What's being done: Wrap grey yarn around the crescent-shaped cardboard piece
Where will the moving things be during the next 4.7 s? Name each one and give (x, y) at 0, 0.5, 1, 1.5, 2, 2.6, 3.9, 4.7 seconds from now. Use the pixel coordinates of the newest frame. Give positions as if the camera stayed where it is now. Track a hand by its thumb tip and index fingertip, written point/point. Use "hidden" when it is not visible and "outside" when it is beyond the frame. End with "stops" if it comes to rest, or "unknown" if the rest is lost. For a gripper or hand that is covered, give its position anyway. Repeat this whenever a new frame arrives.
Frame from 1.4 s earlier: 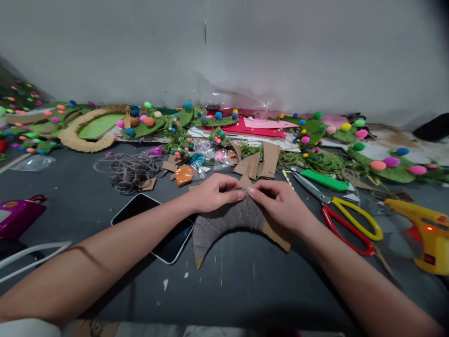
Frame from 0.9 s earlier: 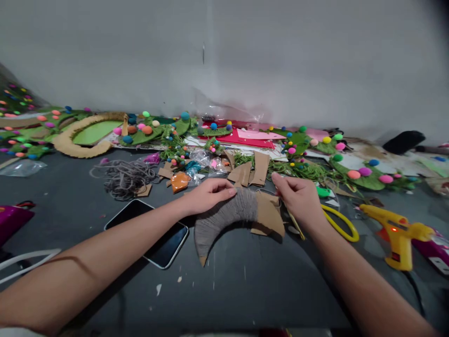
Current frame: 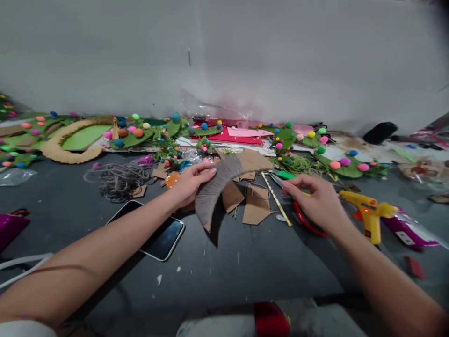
yarn-wrapped cardboard crescent: (229, 168) (233, 186) (230, 200) stops
tangled bundle of grey yarn: (121, 181) (121, 181) (131, 176) (169, 180) (196, 191) (174, 192) (157, 186) (163, 187)
left hand: (219, 172)/(216, 168) (224, 182)/(223, 176) (130, 179)/(131, 165) (168, 163)/(174, 159) (199, 188)/(204, 172) (168, 176)/(177, 171) (162, 148)/(165, 157) (153, 139)/(164, 154)
right hand: (284, 183)/(285, 192) (264, 199)/(262, 198) (268, 193)/(265, 190) (204, 184)/(198, 166) (208, 171)/(204, 180) (273, 137)/(257, 145) (230, 167)/(232, 152) (194, 187)/(191, 187)

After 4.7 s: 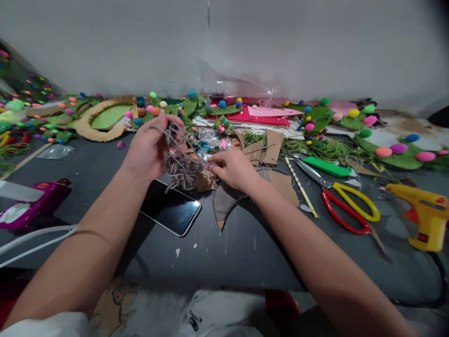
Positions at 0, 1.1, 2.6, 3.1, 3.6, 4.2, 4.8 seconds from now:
tangled bundle of grey yarn: (179, 161) (214, 159) (144, 167) (150, 165) stops
long strand of grey yarn: hidden (274, 131) (354, 126) (297, 165) (335, 201) (296, 249) (270, 252)
left hand: (169, 108)/(181, 129) (156, 137)/(148, 118) (152, 149)/(151, 140) (290, 173)/(288, 160) (211, 166)/(200, 168) (212, 286)/(223, 288) (343, 193)/(341, 190)
right hand: (210, 168)/(208, 168) (308, 117)/(303, 119) (320, 113)/(313, 129) (302, 159)/(285, 144) outside/(438, 147) (387, 180)/(375, 179) (356, 182)/(345, 180)

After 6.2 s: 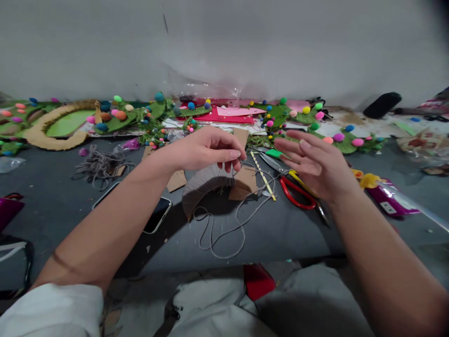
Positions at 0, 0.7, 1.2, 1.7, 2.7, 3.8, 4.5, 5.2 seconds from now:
yarn-wrapped cardboard crescent: (213, 176) (213, 176) (213, 176) (213, 176) (213, 176) (213, 176) (221, 188) (229, 181)
left hand: (243, 159)/(246, 161) (265, 172)/(264, 161) (265, 174)/(260, 170) (266, 172)/(256, 171) (263, 164)/(258, 170) (242, 177)/(240, 182) (245, 182)/(236, 183) (232, 193)/(241, 171)
right hand: (297, 143)/(286, 133) (314, 139)/(275, 127) (315, 140)/(272, 128) (315, 137)/(268, 131) (258, 167)/(254, 167) (269, 168)/(276, 179) (245, 180)/(247, 186) (246, 182)/(246, 183)

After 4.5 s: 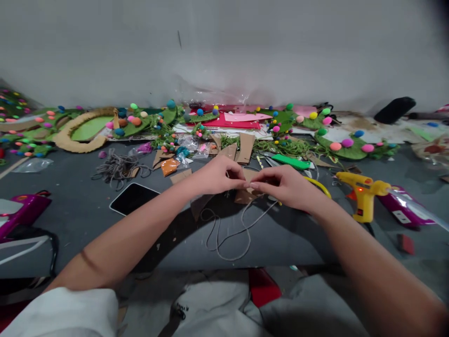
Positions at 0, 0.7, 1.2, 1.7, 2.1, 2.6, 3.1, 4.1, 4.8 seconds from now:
yarn-wrapped cardboard crescent: (228, 191) (235, 185) (235, 138) (222, 144) (221, 150) (223, 153) (225, 155) (221, 156) (236, 183)
left hand: (251, 186)/(242, 187) (238, 196)/(248, 175) (248, 185)/(242, 188) (248, 184)/(247, 178) (247, 185)/(244, 181) (246, 183)/(241, 184) (246, 186)/(243, 184) (246, 182)/(245, 181) (249, 192)/(238, 170)
right hand: (251, 184)/(253, 190) (252, 186)/(252, 187) (260, 169)/(263, 171) (249, 181)/(252, 183) (249, 184)/(252, 186) (265, 177)/(262, 175) (263, 174)/(262, 179) (255, 174)/(255, 182) (251, 189)/(255, 195)

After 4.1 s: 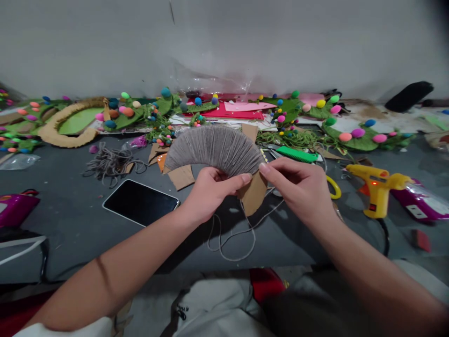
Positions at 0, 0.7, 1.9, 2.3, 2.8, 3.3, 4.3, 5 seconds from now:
yarn-wrapped cardboard crescent: (224, 148) (240, 178) (235, 182) (235, 182) (235, 181) (234, 180) hidden (239, 188)
left hand: (252, 177)/(250, 176) (256, 188)/(242, 164) (253, 200)/(236, 181) (253, 202)/(241, 183) (254, 201)/(243, 182) (251, 197)/(238, 182) unknown
right hand: (263, 169)/(262, 177) (258, 185)/(262, 192) (247, 187)/(249, 182) (251, 172)/(252, 178) (256, 166)/(258, 173) (253, 171)/(256, 178) (252, 201)/(247, 199) (267, 192)/(262, 189)

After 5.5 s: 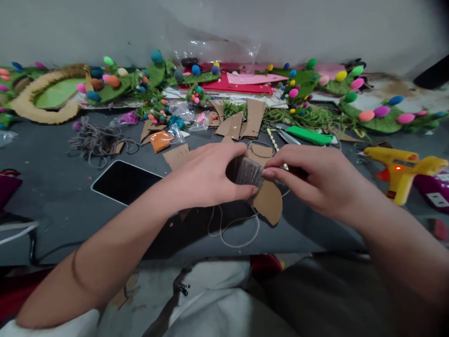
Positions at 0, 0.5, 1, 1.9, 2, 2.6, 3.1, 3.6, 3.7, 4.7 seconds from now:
yarn-wrapped cardboard crescent: (246, 172) (252, 154) (251, 142) (242, 115) (243, 117) (250, 138) (254, 150) (255, 149) (256, 147) (248, 124)
long strand of grey yarn: (237, 221) (236, 216) (233, 209) (234, 214) stops
left hand: (256, 188)/(243, 170) (267, 173)/(248, 154) (272, 160)/(250, 146) (267, 110)/(241, 117) (267, 111)/(238, 118) (271, 148)/(240, 138) (269, 163)/(247, 149) (274, 166)/(252, 153) (275, 162)/(252, 150) (272, 123)/(244, 125)
right hand: (269, 173)/(269, 178) (267, 160)/(273, 170) (277, 143)/(277, 156) (259, 165)/(254, 166) (258, 168)/(252, 167) (276, 162)/(274, 163) (281, 156)/(277, 154) (284, 150)/(282, 152) (284, 147)/(280, 150) (259, 161)/(257, 170)

